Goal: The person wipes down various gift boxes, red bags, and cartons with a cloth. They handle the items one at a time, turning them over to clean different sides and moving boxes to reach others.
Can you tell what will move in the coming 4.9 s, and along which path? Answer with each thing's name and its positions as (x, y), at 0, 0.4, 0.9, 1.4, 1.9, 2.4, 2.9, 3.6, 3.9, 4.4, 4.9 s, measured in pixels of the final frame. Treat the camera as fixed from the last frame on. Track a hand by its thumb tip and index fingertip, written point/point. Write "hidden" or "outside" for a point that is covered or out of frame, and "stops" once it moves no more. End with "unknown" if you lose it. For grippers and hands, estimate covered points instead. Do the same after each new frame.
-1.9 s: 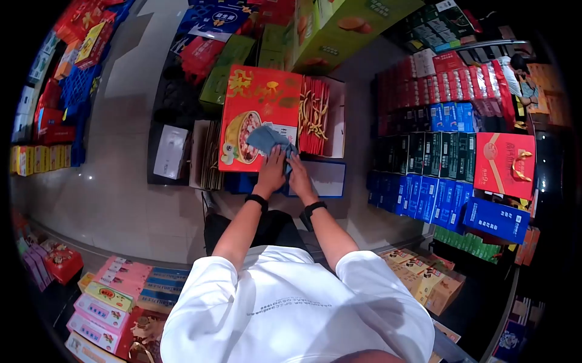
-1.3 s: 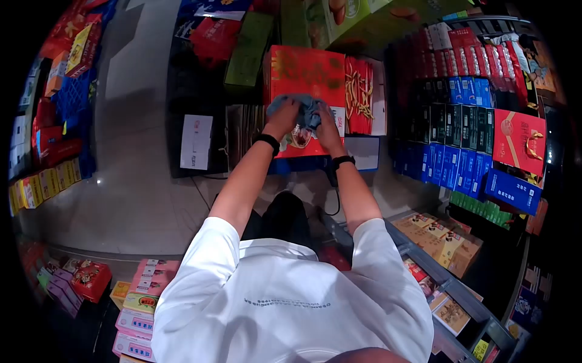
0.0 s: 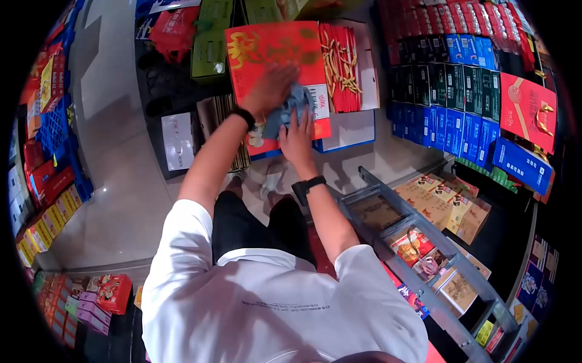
blue cleaning cloth: (291, 109) (290, 65) (302, 93) (247, 63) (249, 119) (277, 137) (275, 144) (270, 127) (302, 124) (271, 121) (301, 100)
left hand: (288, 78)/(294, 59) (296, 30)/(294, 12) (292, 62)/(279, 42) (251, 89)/(235, 73) (245, 138)/(233, 114) (266, 154)/(270, 140) (265, 160)/(262, 147) (262, 130)/(250, 112) (311, 137)/(308, 115) (280, 123)/(256, 114) (310, 111)/(308, 86)
right hand: (281, 122)/(291, 103) (296, 103)/(298, 80) (305, 120)/(310, 102) (256, 78)/(256, 63) (252, 136)/(252, 119) (297, 147)/(293, 140) (291, 159)/(285, 146) (356, 126)/(351, 134) (354, 116)/(348, 115) (341, 109)/(336, 110) (351, 97)/(335, 95)

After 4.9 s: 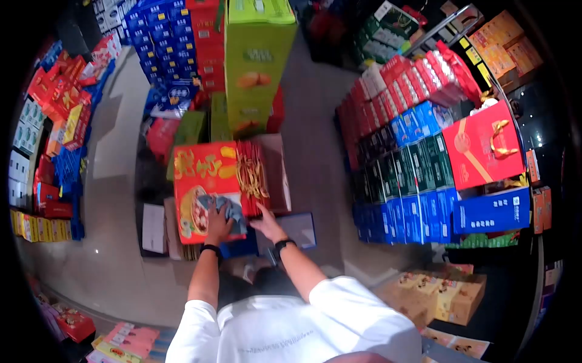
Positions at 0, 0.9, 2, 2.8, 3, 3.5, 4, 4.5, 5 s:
blue cleaning cloth: (223, 210) (192, 185) (258, 185) (258, 255) (287, 270) (381, 255) (490, 224) (477, 219) (477, 219)
left hand: (231, 219)/(228, 199) (194, 179)/(182, 167) (258, 193)/(258, 180) (256, 262)/(254, 251) (282, 279)/(285, 267) (370, 265)/(365, 258) (486, 217)/(487, 210) (477, 213)/(483, 199) (475, 204)/(480, 198)
right hand: (262, 207)/(259, 207) (271, 233)/(268, 228) (267, 229)/(262, 228) (283, 246)/(280, 239) (291, 282)/(291, 263) (392, 257)/(389, 251) (492, 232)/(492, 239) (472, 233)/(473, 238) (479, 230)/(475, 235)

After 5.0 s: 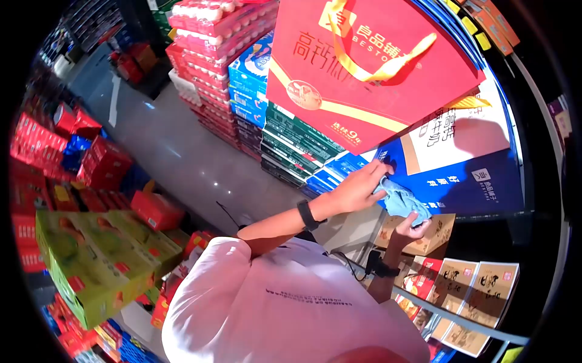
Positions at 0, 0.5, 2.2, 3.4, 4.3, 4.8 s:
blue cleaning cloth: (402, 201) (344, 111) (312, 103) hidden (201, 2) (187, 1)
left hand: (382, 190)/(390, 170) (332, 140)/(332, 108) (267, 96)/(279, 71) (180, 9)/outside outside outside
right hand: (417, 207)/(416, 212) (322, 127)/(353, 105) (311, 101)/(320, 98) (244, 68)/(248, 60) (197, 12)/(202, 2) (174, 10)/outside

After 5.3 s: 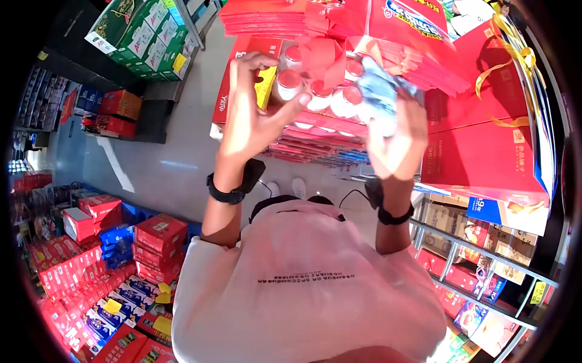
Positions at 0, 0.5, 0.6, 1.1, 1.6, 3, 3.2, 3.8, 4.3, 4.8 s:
blue cleaning cloth: (380, 91) (327, 78) (335, 88) (399, 121) (389, 126) (228, 101) (220, 83) (224, 75) (225, 94) (249, 84)
left hand: (301, 93)/(276, 61) (284, 83)/(285, 54) (313, 96)/(315, 64) (389, 153)/(399, 146) (360, 163)/(377, 132) (239, 135)/(246, 118) (230, 119)/(235, 101) (230, 103)/(231, 74) (215, 95)/(233, 84) (249, 76)/(262, 72)
right hand: (361, 111)/(376, 87) (308, 110)/(310, 92) (348, 108)/(349, 97) (377, 148)/(399, 141) (374, 149)/(381, 143) (236, 134)/(230, 107) (224, 121)/(222, 94) (231, 108)/(230, 85) (229, 117)/(227, 99) (235, 92)/(252, 83)

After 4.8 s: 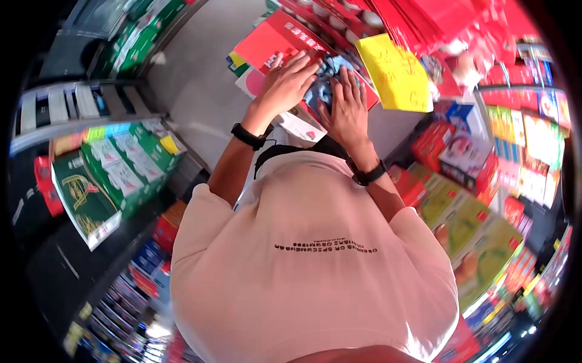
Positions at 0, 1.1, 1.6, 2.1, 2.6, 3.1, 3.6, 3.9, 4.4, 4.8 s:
blue cleaning cloth: (327, 80) (356, 93) (339, 88) (383, 140) (459, 285) (486, 297) (507, 266) (492, 283) (507, 267) (486, 288)
left hand: (311, 75)/(314, 59) (314, 88)/(320, 71) (313, 100)/(321, 85) (379, 170)/(382, 149) (452, 289)/(466, 289) (486, 295)/(491, 291) (513, 268)/(514, 260) (518, 259)/(519, 254) stops
right hand: (323, 101)/(330, 76) (335, 101)/(348, 86) (324, 106)/(334, 92) (366, 165)/(372, 154) (447, 285)/(459, 289) (479, 296)/(481, 299) (507, 264)/(507, 267) (488, 290)/(493, 291) (501, 273)/(506, 274) (486, 290)/(489, 293)

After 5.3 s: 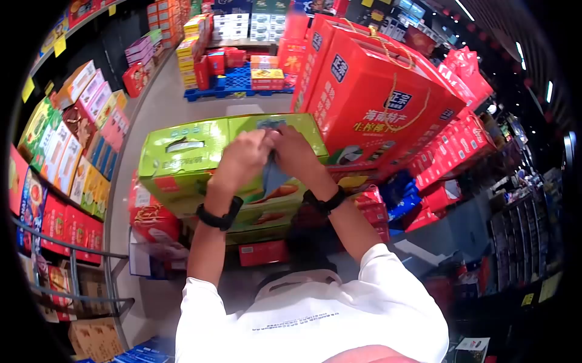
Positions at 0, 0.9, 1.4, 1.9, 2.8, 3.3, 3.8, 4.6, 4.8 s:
blue cleaning cloth: (273, 159) (293, 132) (225, 148) (272, 139) (288, 137) (249, 176) (260, 138) (264, 147) (288, 153)
left hand: (277, 140)/(268, 138) (290, 148)/(277, 138) (247, 152)/(235, 136) (276, 152)/(262, 149) (299, 150)/(299, 143) (235, 148)/(229, 155) (240, 146)/(229, 134) (267, 148)/(256, 133) (278, 152)/(270, 145)
right hand: (277, 147)/(273, 135) (294, 149)/(303, 143) (241, 163)/(235, 144) (285, 154)/(291, 139) (298, 154)/(299, 143) (260, 171)/(240, 156) (280, 145)/(277, 140) (291, 163)/(278, 148) (293, 165)/(291, 150)

